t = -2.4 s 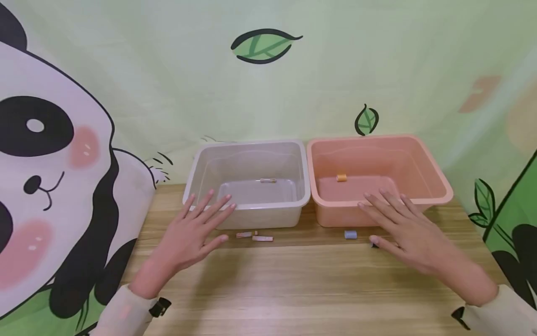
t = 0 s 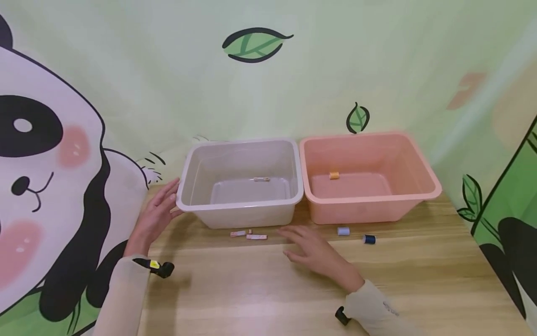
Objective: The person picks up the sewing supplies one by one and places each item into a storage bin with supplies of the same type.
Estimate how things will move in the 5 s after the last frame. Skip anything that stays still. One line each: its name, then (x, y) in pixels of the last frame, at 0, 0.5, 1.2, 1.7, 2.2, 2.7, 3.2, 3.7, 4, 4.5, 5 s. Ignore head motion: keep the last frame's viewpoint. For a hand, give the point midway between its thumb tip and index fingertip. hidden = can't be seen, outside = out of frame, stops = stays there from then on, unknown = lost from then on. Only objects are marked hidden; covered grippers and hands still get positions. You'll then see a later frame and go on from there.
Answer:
pink and white thread skein: (257, 237) (257, 237) (257, 237) (257, 235) (257, 236) (259, 233) (270, 233) (273, 225) (270, 217) (266, 200) (267, 184)
right hand: (277, 235) (267, 232) (259, 229) (256, 231) (256, 233) (259, 231) (271, 229) (274, 222) (272, 214) (268, 200) (269, 185)

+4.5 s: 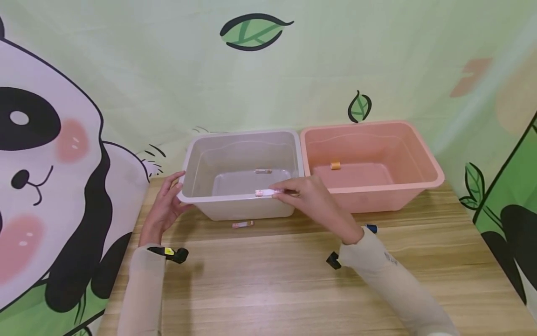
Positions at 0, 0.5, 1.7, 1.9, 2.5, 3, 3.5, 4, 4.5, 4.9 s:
pink and white thread skein: (268, 192) (268, 176) (257, 134) (258, 134) (260, 141) (257, 144) (284, 178) stops
right hand: (269, 192) (270, 178) (259, 138) (259, 138) (260, 143) (258, 146) (262, 149) (256, 148) (252, 158) (250, 175)

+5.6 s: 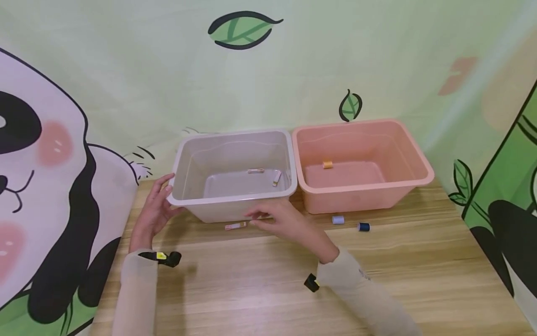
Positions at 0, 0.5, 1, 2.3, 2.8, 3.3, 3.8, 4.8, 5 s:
orange-pink and white thread skein: (236, 226) (236, 226) (235, 226) (235, 227) (237, 234) (236, 224) (235, 216) (229, 157) (230, 146)
right hand: (248, 217) (246, 225) (244, 222) (239, 224) (240, 229) (241, 221) (241, 212) (236, 160) (235, 149)

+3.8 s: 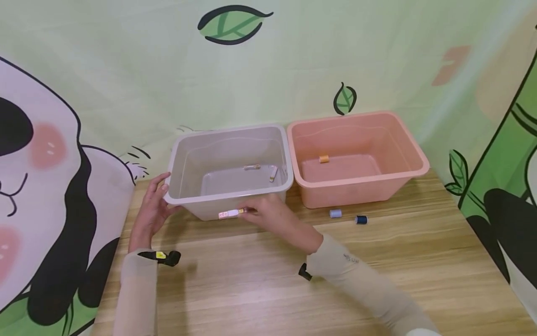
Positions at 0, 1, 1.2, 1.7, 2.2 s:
orange-pink and white thread skein: (232, 213) (224, 155) (224, 143) (222, 124) (223, 127)
right hand: (237, 209) (230, 157) (229, 146) (225, 126) (224, 125)

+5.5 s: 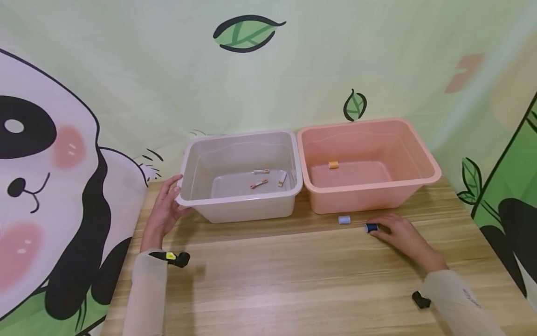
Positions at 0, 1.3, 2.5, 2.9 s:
navy thread spool: (371, 228) (366, 219) (367, 166) (364, 140)
right hand: (358, 223) (354, 215) (352, 168) (351, 146)

